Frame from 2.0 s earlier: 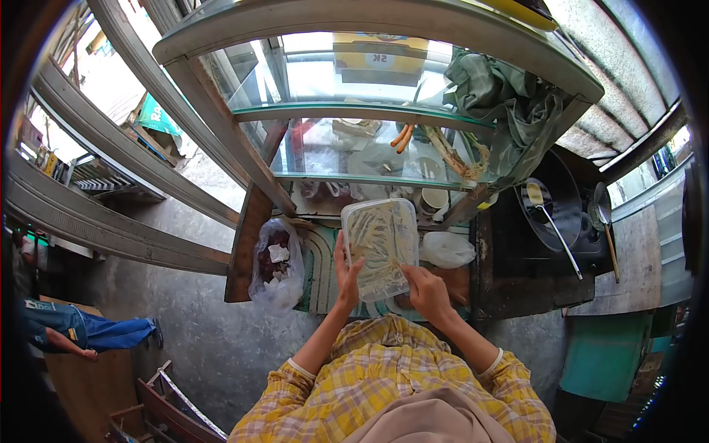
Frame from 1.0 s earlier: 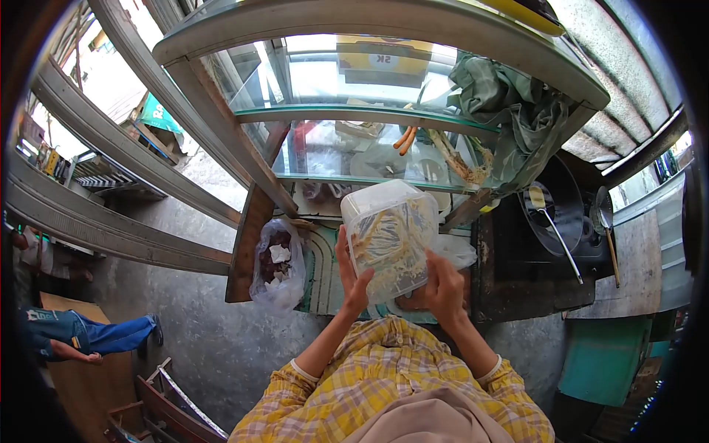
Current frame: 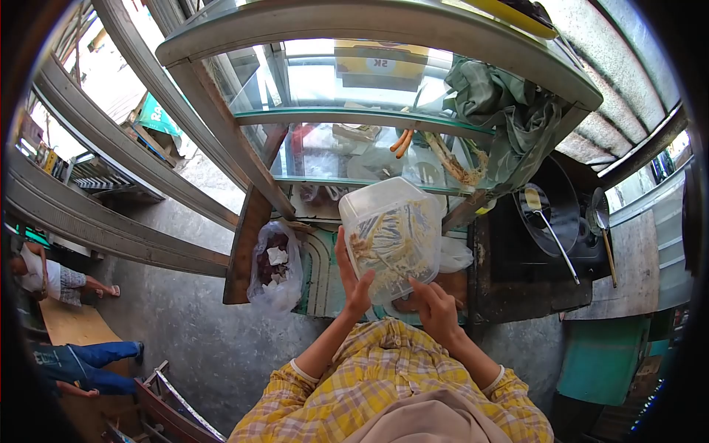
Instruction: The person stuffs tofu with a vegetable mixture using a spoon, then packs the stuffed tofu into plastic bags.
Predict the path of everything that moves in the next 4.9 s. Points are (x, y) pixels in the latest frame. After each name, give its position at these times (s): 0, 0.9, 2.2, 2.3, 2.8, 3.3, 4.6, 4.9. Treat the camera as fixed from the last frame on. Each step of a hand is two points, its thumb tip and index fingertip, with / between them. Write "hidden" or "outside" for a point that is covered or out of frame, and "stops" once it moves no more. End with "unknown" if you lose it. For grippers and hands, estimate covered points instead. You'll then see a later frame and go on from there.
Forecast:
metal spoon: (399, 272) (405, 264) (410, 241) (405, 250) (395, 266) (409, 249) (411, 250) (415, 243)
right hand: (424, 291)/(415, 276) (428, 287)/(422, 271) (432, 274)/(427, 257) (427, 280)/(422, 264) (423, 284)/(414, 272) (435, 280)/(427, 265) (434, 280)/(428, 265) (440, 275)/(433, 261)

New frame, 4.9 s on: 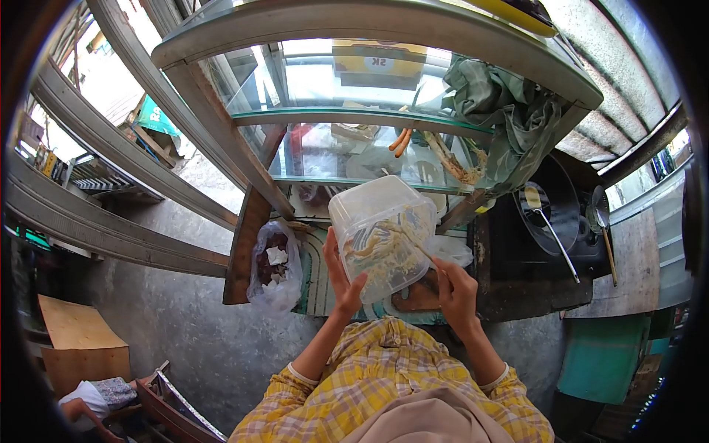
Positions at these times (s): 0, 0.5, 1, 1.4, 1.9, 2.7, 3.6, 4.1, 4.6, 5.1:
clear plastic container with batter: (383, 237) (378, 233) (372, 233) (388, 241) (388, 248) (386, 243) (399, 244) stops
metal spoon: (414, 243) (404, 260) (403, 251) (395, 216) (376, 230) (389, 222) (406, 226) (392, 255) (405, 247) (399, 243)
left hand: (365, 274)/(328, 230) (360, 269)/(329, 230) (355, 261)/(325, 227) (365, 261)/(342, 229) (364, 272)/(343, 232) (365, 269)/(335, 225) (375, 269)/(349, 221) (367, 266)/(341, 217) (366, 275)/(342, 226) (364, 274)/(341, 236)
right hand: (439, 275)/(433, 261) (432, 280)/(426, 268) (427, 274)/(423, 261) (417, 245)/(412, 228) (413, 272)/(396, 245) (425, 260)/(413, 232) (437, 262)/(424, 236) (431, 277)/(417, 256) (440, 270)/(427, 252) (424, 285)/(415, 255)

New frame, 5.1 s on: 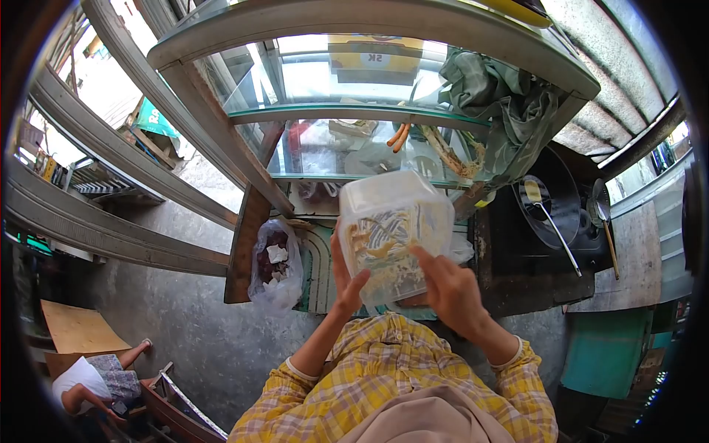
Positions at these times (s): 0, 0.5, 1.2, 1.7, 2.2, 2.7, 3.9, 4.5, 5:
clear plastic container with batter: (395, 235) (374, 224) (392, 233) (397, 234) (462, 241) (554, 279) (600, 264) (569, 261) (455, 275)
metal spoon: (398, 237) (375, 252) (375, 262) (399, 237) (434, 270) (528, 299) (576, 278) (546, 278) (451, 294)
left hand: (363, 270)/(341, 232) (352, 267)/(324, 235) (366, 264)/(336, 212) (368, 267)/(339, 213) (424, 273)/(404, 211) (520, 293)/(516, 238) (582, 273)/(572, 229) (544, 278)/(528, 231) (427, 288)/(406, 248)
right hand: (424, 280)/(413, 249) (410, 296)/(393, 264) (416, 292)/(397, 266) (435, 276)/(421, 250) (467, 295)/(460, 275) (547, 326)/(554, 309) (589, 307)/(596, 293) (566, 306)/(571, 290) (479, 307)/(480, 293)

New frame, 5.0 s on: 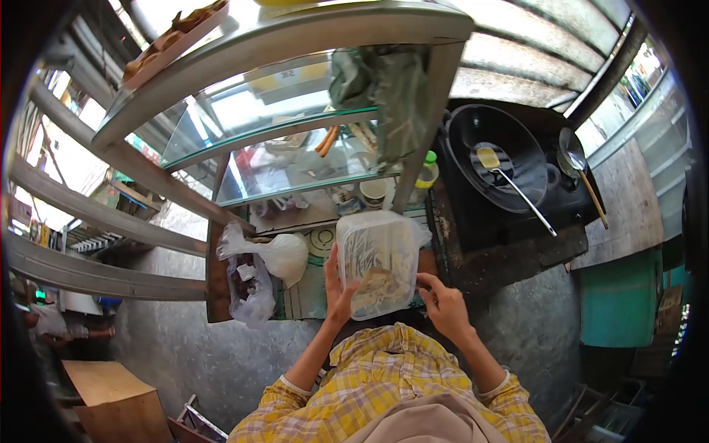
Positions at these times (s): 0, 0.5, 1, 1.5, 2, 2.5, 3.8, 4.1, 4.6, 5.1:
clear plastic container with batter: (378, 264) (335, 282) (329, 285) stops
metal spoon: (397, 281) (352, 299) stops
left hand: (359, 280)/(335, 245) (316, 285)/(315, 277) (293, 284)/(309, 272) (427, 301)/(445, 301) (463, 319)/(466, 302) (459, 327)/(468, 303) (219, 259)/(224, 260) (229, 274)/(240, 274) (231, 275)/(235, 274) (251, 277)/(256, 272)
right hand: (422, 292)/(420, 277) (365, 298)/(369, 289) (305, 316)/(303, 288) (444, 300)/(447, 279) (501, 294)/(501, 270) (450, 266)/(423, 261) (267, 230)/(265, 226) (260, 219)/(256, 217) (260, 231)/(253, 227) (289, 223)/(283, 226)

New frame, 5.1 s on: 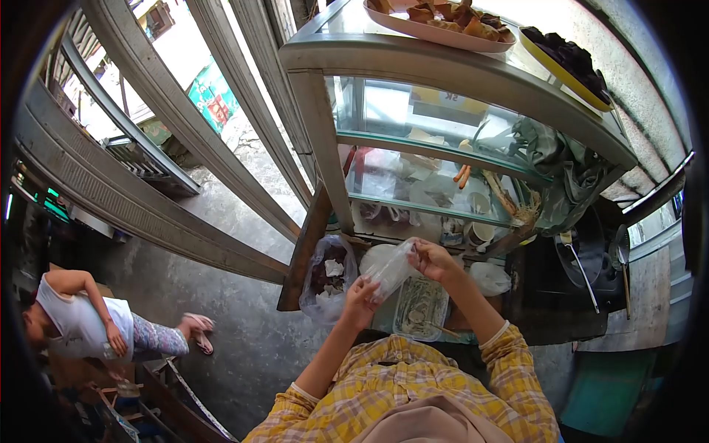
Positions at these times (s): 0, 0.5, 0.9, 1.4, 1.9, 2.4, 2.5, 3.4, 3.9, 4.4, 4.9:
clear plastic bag of white flour: (387, 268) (380, 267) (379, 268) (377, 270) (383, 267) (382, 267) (381, 268) (387, 254) (398, 255) (394, 257) (389, 258)
left hand: (368, 281)/(372, 278) (351, 276)/(358, 273) (348, 271)/(359, 268) (359, 280)/(358, 281) (353, 271)/(360, 273) (362, 265)/(362, 268) (363, 273)/(359, 274) (352, 241)/(360, 244) (375, 254)/(383, 260) (371, 253)/(377, 254) (363, 249)/(366, 251)
right hand: (417, 239)/(410, 241) (387, 254)/(391, 232) (388, 253)/(389, 247) (392, 257)/(393, 252) (407, 247)/(405, 241) (403, 242)/(400, 248) (400, 242)/(399, 250) (421, 227)/(410, 227) (433, 230)/(429, 235) (417, 242)/(413, 246) (416, 239)/(416, 248)

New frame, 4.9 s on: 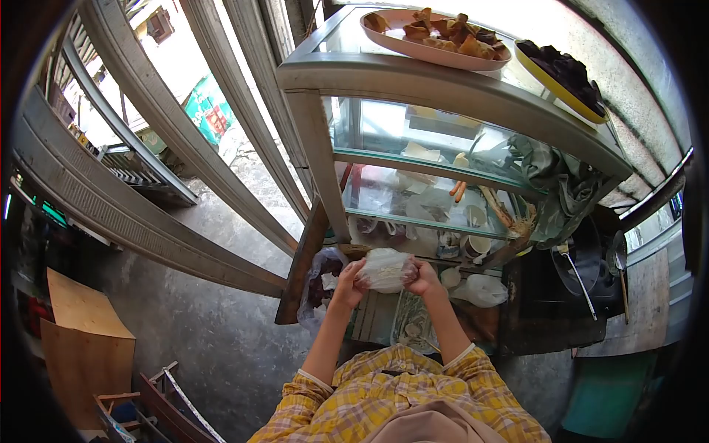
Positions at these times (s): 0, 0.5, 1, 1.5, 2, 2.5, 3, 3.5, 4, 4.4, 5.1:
left hand: (360, 263)/(363, 265) (369, 265)/(365, 262) (349, 261)/(358, 258) (363, 255)/(371, 257) (365, 253)/(365, 261) (361, 252)/(365, 257) (371, 266)/(367, 259) (366, 263)/(353, 254) (368, 268)/(357, 252) (368, 275)/(381, 264) (369, 262)/(361, 252)
right hand: (413, 253)/(412, 262) (395, 269)/(423, 256) (411, 277)/(411, 267) (400, 262)/(400, 260) (398, 244)/(397, 251) (401, 246)/(404, 254) (417, 244)/(416, 258) (401, 265)/(411, 252) (399, 258)/(404, 253) (397, 269)/(400, 255) (405, 264)/(416, 249)

